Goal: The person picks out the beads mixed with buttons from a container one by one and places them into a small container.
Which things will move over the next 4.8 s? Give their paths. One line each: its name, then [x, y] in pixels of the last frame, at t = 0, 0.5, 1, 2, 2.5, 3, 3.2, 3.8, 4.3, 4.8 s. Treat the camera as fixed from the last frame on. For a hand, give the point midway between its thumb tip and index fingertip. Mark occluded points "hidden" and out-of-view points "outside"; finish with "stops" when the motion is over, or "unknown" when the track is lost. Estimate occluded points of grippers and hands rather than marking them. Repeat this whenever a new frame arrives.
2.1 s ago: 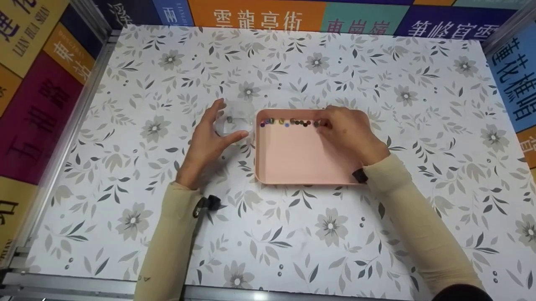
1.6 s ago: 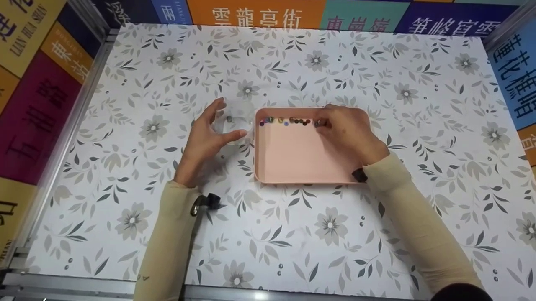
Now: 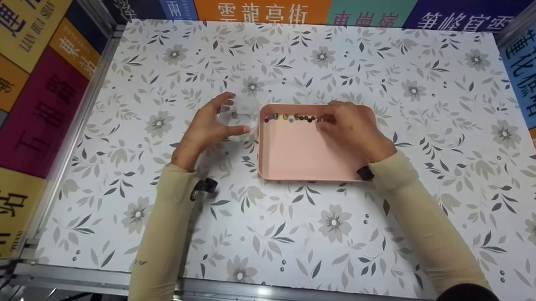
blue translucent bead: hidden hidden [319, 118] [318, 115] [320, 113] [325, 107] [327, 105] [330, 101] [325, 102] [319, 105]
right hand: [322, 120] [322, 119] [322, 117] [323, 113] [325, 110] [330, 107] [333, 104] [336, 100] [331, 100] [326, 103]

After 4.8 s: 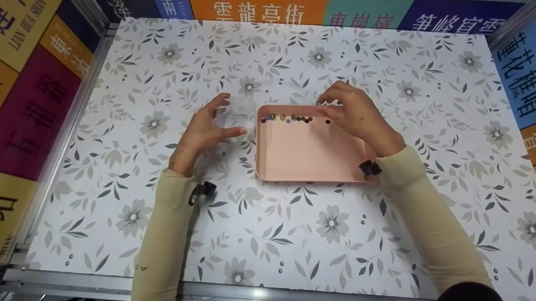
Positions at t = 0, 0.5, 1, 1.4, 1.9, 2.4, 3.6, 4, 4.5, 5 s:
blue translucent bead: [317, 105] [307, 107] [299, 109] [294, 110] [287, 112] [280, 113] [266, 115] [263, 117] [259, 118] [258, 119]
right hand: [323, 104] [312, 107] [304, 108] [298, 109] [293, 110] [285, 113] [270, 114] [268, 115] [264, 117] [264, 118]

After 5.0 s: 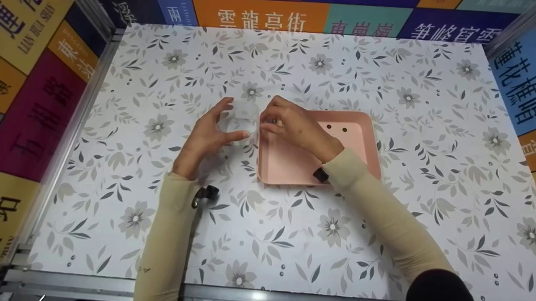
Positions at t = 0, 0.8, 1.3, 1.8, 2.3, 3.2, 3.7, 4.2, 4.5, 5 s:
right hand: [266, 122] [263, 118] [259, 119] [261, 122] [273, 121] [307, 125] [323, 132] [340, 149] [350, 158] [369, 167]

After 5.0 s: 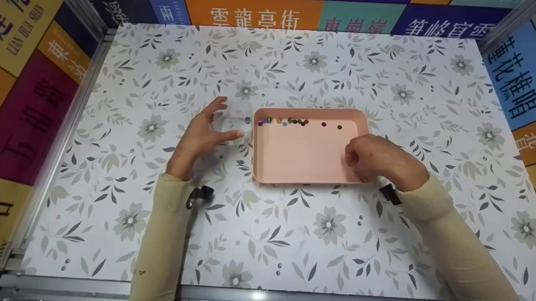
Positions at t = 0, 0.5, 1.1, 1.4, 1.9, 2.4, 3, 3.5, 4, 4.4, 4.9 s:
pale amber translucent bead: hidden hidden hidden hidden hidden hidden hidden hidden [332, 143] [331, 137] [327, 133]
right hand: [363, 164] [364, 171] [368, 173] [371, 170] [358, 159] [342, 148] [344, 149] [344, 148] [339, 142] [337, 135] [334, 131]

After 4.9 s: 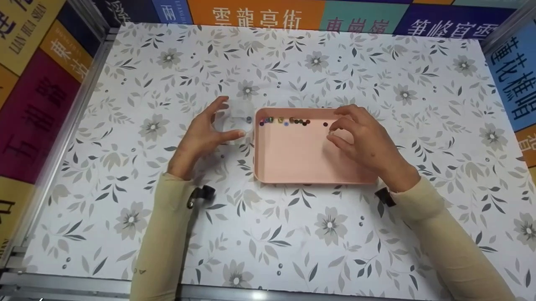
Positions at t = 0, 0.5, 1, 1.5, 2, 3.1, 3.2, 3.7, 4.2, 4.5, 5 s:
pale amber translucent bead: [329, 133] [324, 132] [319, 131] [317, 131] [314, 131] [299, 132] [297, 132] [292, 132] [287, 131] stops
right hand: [336, 131] [329, 129] [323, 129] [321, 129] [318, 128] [303, 130] [301, 130] [297, 129] [291, 130] [289, 130] [287, 129]

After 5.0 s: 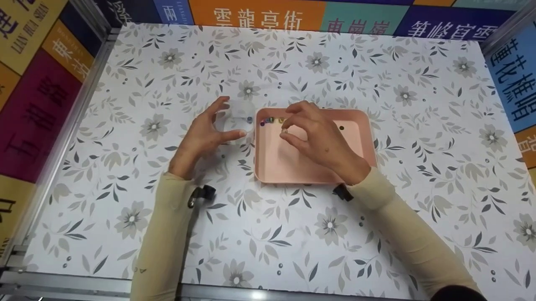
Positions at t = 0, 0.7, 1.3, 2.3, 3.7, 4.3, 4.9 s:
pale amber translucent bead: [284, 130] [281, 130] [276, 127] [266, 124] [253, 125] [250, 124] hidden
right hand: [287, 129] [285, 128] [279, 125] [269, 122] [257, 123] stops

